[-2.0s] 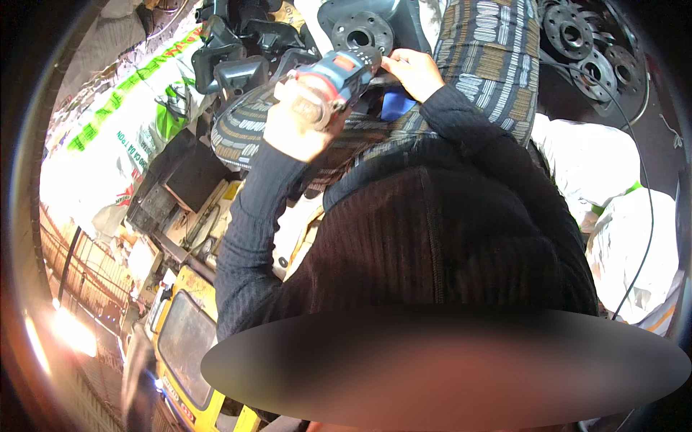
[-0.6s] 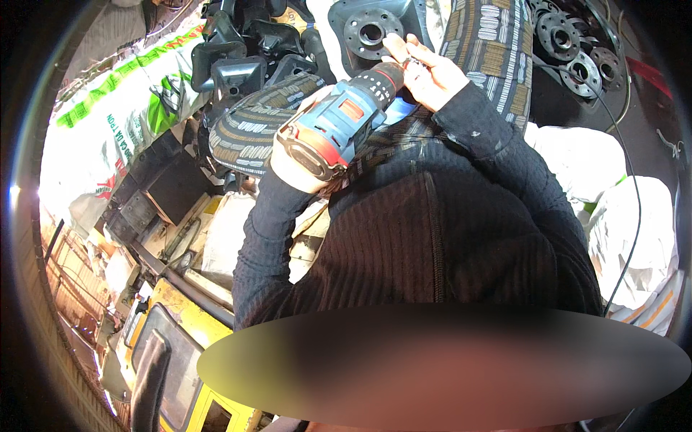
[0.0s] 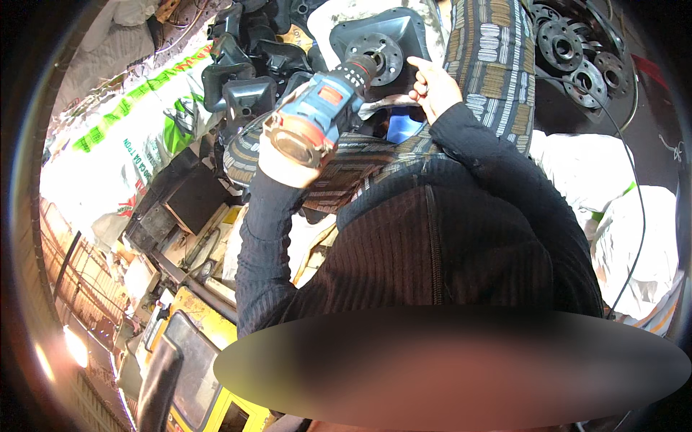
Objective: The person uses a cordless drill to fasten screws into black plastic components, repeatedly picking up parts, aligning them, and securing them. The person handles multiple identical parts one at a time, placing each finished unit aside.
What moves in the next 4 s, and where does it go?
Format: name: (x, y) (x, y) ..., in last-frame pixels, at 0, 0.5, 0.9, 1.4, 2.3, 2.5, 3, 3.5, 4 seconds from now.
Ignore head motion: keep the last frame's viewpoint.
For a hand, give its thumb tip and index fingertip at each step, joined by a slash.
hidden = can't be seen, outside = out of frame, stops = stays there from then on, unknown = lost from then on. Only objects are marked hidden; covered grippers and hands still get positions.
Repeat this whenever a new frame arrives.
blue and red cordless drill: (319, 108) (325, 82) (334, 86) (329, 88) (349, 182) stops
black plastic horn with round flange: (379, 50) (382, 43) (382, 41) (377, 45) outside outside stops
black square plastic horn: hidden hidden hidden hidden outside outside outside outside (394, 64)
left hand: (334, 132)/(324, 100) (325, 109)/(317, 73) (332, 102)/(327, 55) (332, 111)/(314, 67) (300, 56)/(296, 46) (312, 11)/(304, 2) outside outside (386, 79)/(380, 57)
right hand: (417, 65)/(408, 63) (390, 69)/(390, 71) (389, 72)/(391, 72) (389, 62)/(391, 63) outside outside outside outside (596, 20)/(591, 12)

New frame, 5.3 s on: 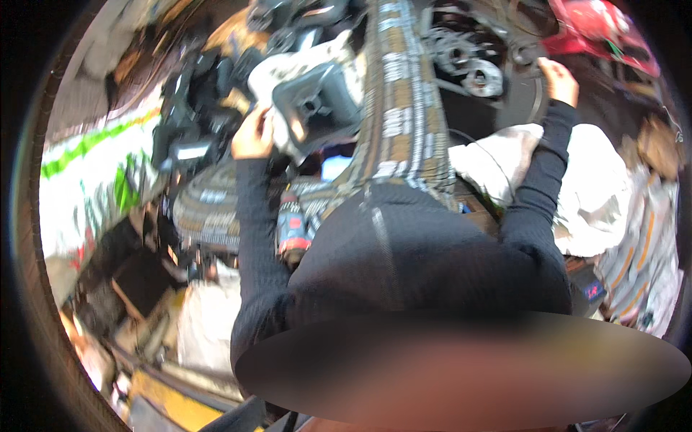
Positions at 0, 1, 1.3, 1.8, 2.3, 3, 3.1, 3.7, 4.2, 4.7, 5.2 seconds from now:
blue and red cordless drill: (291, 229) (291, 229) (297, 227) (284, 192) (283, 186) (300, 201) (302, 201) (272, 133) (260, 173) (255, 163) (236, 133)
black square plastic horn: (317, 105) (314, 107) (309, 105) (309, 105) (309, 105) (309, 105) (309, 105) (333, 78) (318, 101) (313, 105) (310, 104)
black round perforated flange: (527, 55) (306, 108) (306, 108) (306, 108) (306, 108) (306, 108) (306, 108) (312, 107) (316, 106) (309, 110) (304, 105)
handful of small screws: hidden hidden (348, 113) (338, 111) (339, 111) (336, 123) (336, 124) hidden hidden hidden hidden
left hand: (268, 118)/(265, 107) (278, 154)/(266, 135) (302, 246)/(277, 226) (291, 209)/(267, 167) (300, 198)/(276, 156) (297, 208)/(278, 163) (297, 209)/(280, 165) (286, 169)/(252, 145) (275, 195)/(250, 172) (274, 176)/(253, 148) (261, 149)/(243, 129)
right hand: (541, 59)/(545, 62) (348, 88)/(347, 82) (345, 101)/(329, 92) (331, 96)/(322, 86) (329, 92)/(318, 84) (323, 103)/(313, 103) (323, 102)/(312, 104) (331, 69)/(342, 64) (322, 91)/(337, 95) (317, 94)/(328, 101) (305, 86)/(314, 93)

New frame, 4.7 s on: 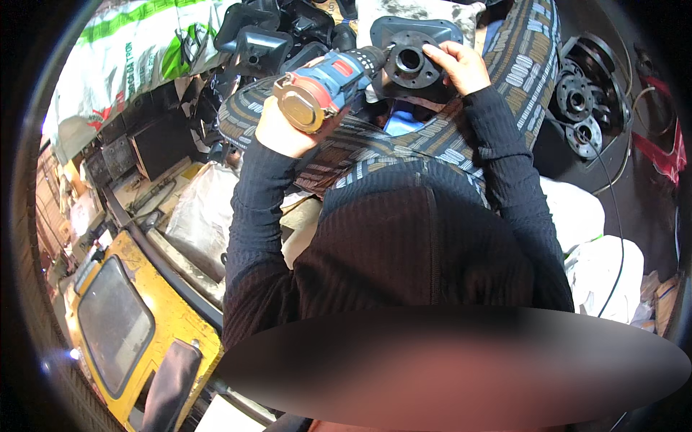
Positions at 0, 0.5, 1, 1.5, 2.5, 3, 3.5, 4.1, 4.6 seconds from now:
blue and red cordless drill: (327, 86) (326, 46) (328, 40) (337, 45) (348, 87) (363, 102) (374, 118) (353, 69) (375, 48)
handful of small screws: hidden hidden hidden hidden (458, 75) (443, 78) (437, 82) (445, 84) hidden
left hand: (342, 111)/(333, 74) (340, 77)/(329, 46) (334, 72)/(329, 50) (336, 69)/(340, 45) (361, 124)/(362, 91) (372, 130)/(375, 92) (370, 144)/(371, 80) (356, 92)/(360, 65) (361, 75)/(363, 48)
right hand: (426, 49)/(432, 61) (417, 34)/(421, 44) (415, 37)/(422, 47) (419, 49)/(431, 58) (469, 54)/(449, 42) (450, 63)/(438, 49) (440, 64)/(427, 50) (441, 66)/(430, 57) (424, 57)/(424, 58)

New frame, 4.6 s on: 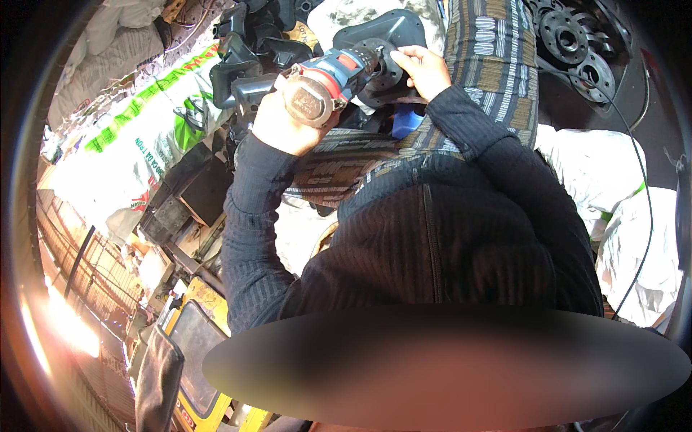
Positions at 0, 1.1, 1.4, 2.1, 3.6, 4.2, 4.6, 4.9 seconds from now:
blue and red cordless drill: (329, 83) (317, 126) (330, 159) (322, 162) (315, 152) (318, 154) (311, 161) (336, 176)
handful of small screws: hidden (432, 74) (412, 79) (400, 91) hidden hidden hidden hidden
left hand: (331, 111)/(322, 85) (343, 150)/(332, 124) (352, 180)/(340, 152) (341, 180)/(336, 159) (333, 171)/(328, 153) (329, 173)/(328, 156) (328, 178)/(328, 162) (337, 185)/(331, 148)
right hand: (392, 57)/(396, 55) (424, 61)/(411, 44) (410, 64)/(395, 52) (387, 77)/(375, 64) (402, 83)/(390, 84) (394, 84)/(388, 90) (388, 88)/(386, 95) (385, 93)/(385, 99)

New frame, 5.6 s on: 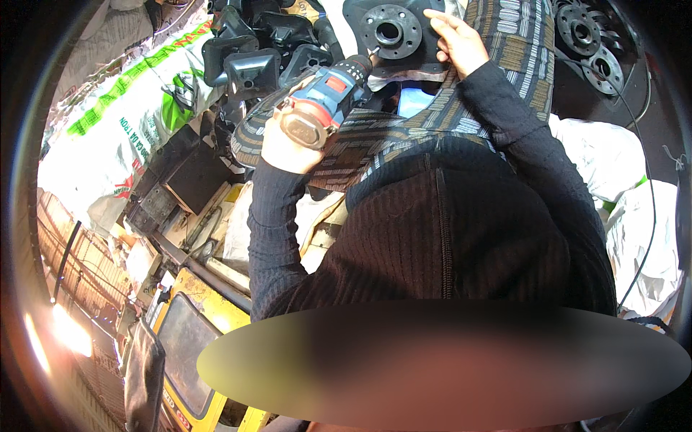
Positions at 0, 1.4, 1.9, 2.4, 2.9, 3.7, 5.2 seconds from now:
blue and red cordless drill: (324, 100) (324, 105) (349, 114) (363, 123) (348, 97) (354, 94) (354, 157)
black square plastic horn: (394, 31) (396, 27) (396, 27) (396, 27) (397, 24) (395, 29) outside
black round perforated flange: (390, 31) (390, 31) (390, 31) (390, 31) (385, 31) (384, 37) outside
left hand: (328, 127)/(319, 96) (351, 137)/(339, 107) (371, 144)/(371, 117) (375, 163)/(360, 102) (350, 129)/(328, 92) (370, 107)/(365, 60) outside
right hand: (431, 21)/(423, 15) (447, 31)/(429, 20) (435, 43)/(414, 36) (425, 45)/(407, 45) (398, 53)/(401, 62) (394, 63)/(404, 72) outside

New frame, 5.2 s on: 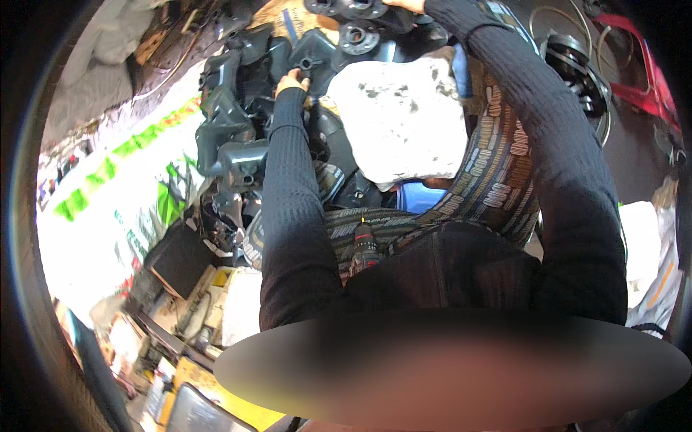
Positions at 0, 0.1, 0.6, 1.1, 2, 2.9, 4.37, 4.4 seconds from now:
black square plastic horn: (365, 9) (368, 14) (379, 3) stops
black round perforated flange: (362, 5) (364, 13) (382, 5) stops
black square plastic horn: (314, 59) (314, 57) (303, 66) (256, 113) (409, 119) (374, 94) (394, 140) (394, 139)
left hand: (308, 81)/(298, 71) (314, 75)/(302, 65) (297, 73)/(284, 69) (250, 139)/(246, 131) (404, 144)/(400, 131) (344, 119)/(340, 107) (342, 139)/(343, 132) (342, 139)/(344, 133)
right hand: (385, 3)/(394, 0) (384, 10)/(390, 5) (404, 9)/outside (446, 68)/(448, 60) (444, 12)/(448, 13) (483, 50)/(467, 43) (577, 53)/(580, 41) (577, 49)/(579, 35)

